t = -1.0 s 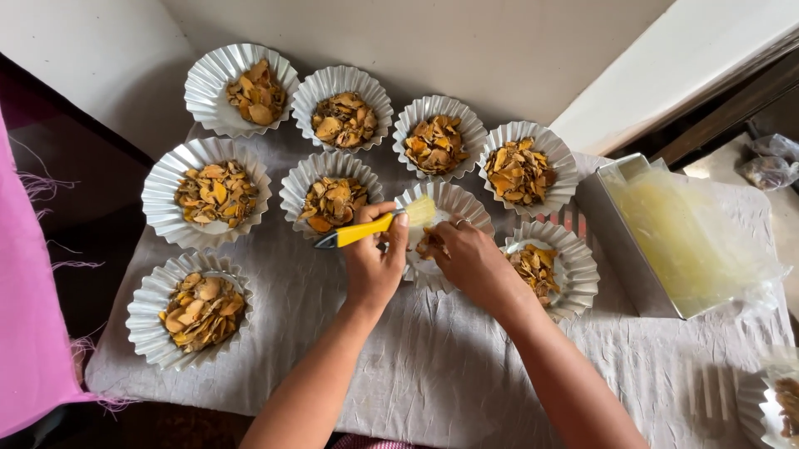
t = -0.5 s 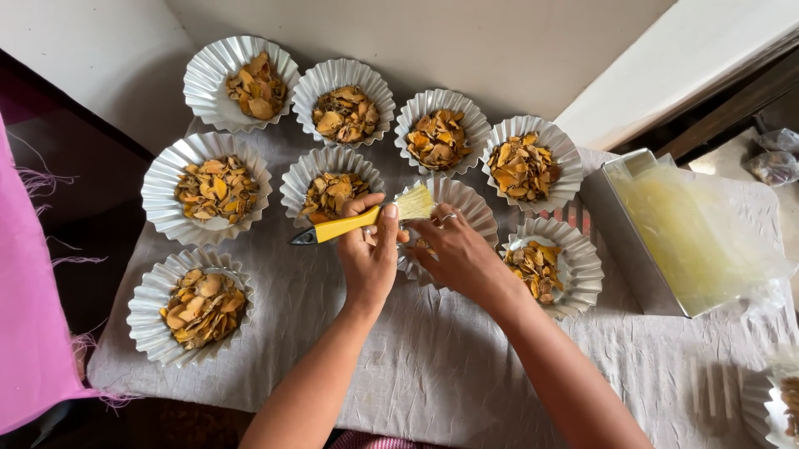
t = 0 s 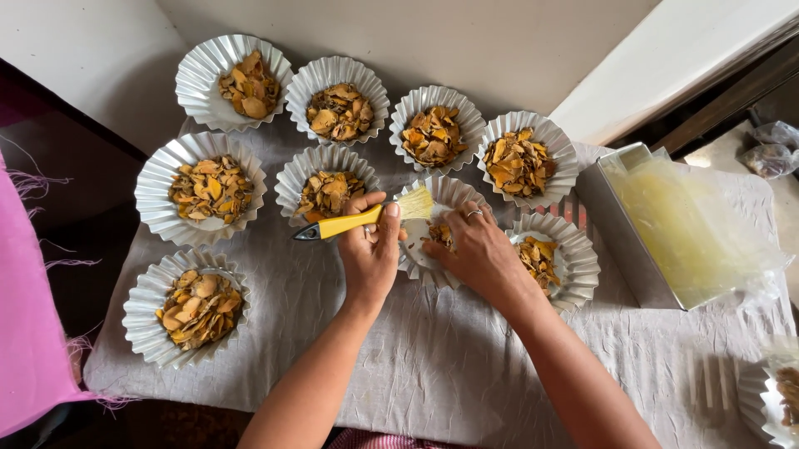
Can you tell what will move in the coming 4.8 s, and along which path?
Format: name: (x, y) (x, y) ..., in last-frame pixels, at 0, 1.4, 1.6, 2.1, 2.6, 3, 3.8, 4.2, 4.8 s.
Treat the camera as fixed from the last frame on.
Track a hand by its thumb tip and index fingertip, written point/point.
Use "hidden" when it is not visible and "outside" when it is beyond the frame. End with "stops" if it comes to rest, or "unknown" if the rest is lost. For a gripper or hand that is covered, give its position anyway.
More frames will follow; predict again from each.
yellow-handled brush: (367, 216) (363, 219) (363, 218) (367, 224) (382, 231) (388, 229) (379, 223) stops
pinch of dried turmeric slices: (439, 234) (437, 245) (432, 245) (448, 223) (485, 222) hidden hidden hidden hidden
pinch of dried turmeric slices: hidden hidden hidden (453, 252) (453, 252) (453, 252) hidden hidden (428, 241)
left hand: (392, 207)/(383, 195) (390, 209)/(381, 197) (390, 209)/(381, 197) (401, 217)/(393, 206) (412, 224)/(404, 212) (416, 221)/(407, 209) (404, 211)/(395, 199) stops
right hand: (426, 243)/(441, 221) (439, 259)/(438, 241) (438, 247)/(438, 242) (447, 225)/(445, 218) (489, 224)/(487, 217) (504, 251)/(508, 242) (418, 248)/(416, 242) (424, 255)/(416, 253) (429, 246)/(431, 243)

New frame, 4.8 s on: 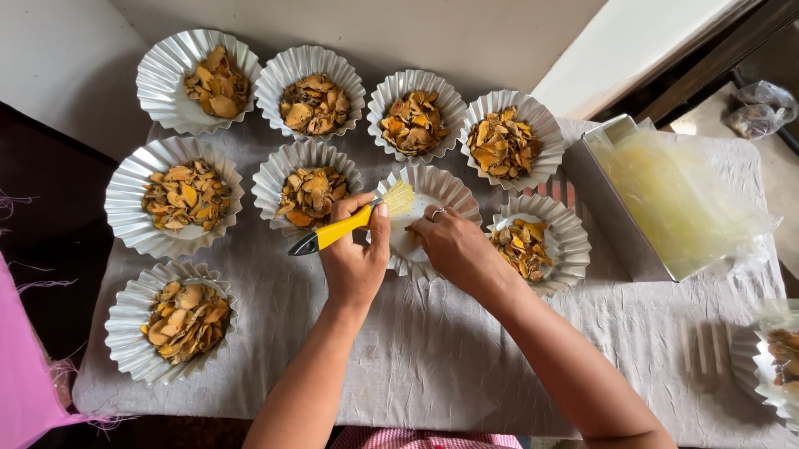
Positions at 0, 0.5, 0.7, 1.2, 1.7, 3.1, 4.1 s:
yellow-handled brush: (355, 221) (361, 225) (356, 223) (365, 224) (358, 219) (331, 223) (281, 228)
fluted metal tin: (424, 220) (424, 220) (424, 220) (424, 220) (424, 220) (424, 220) (663, 356)
pinch of dried turmeric slices: (415, 233) (439, 223) (452, 218) hidden hidden hidden hidden
pinch of dried turmeric bits: hidden (423, 235) (423, 235) (423, 235) (413, 220) hidden hidden
left hand: (384, 206)/(372, 194) (394, 214)/(384, 204) (388, 211)/(380, 204) (390, 206)/(384, 201) (387, 204)/(376, 192) (366, 204)/(356, 193) (314, 199)/(299, 175)
right hand: (417, 237)/(419, 234) (430, 212)/(429, 200) (453, 210)/(451, 202) (505, 232)/(506, 221) (420, 224)/(417, 217) (507, 238)/(509, 226) (631, 395)/(621, 383)

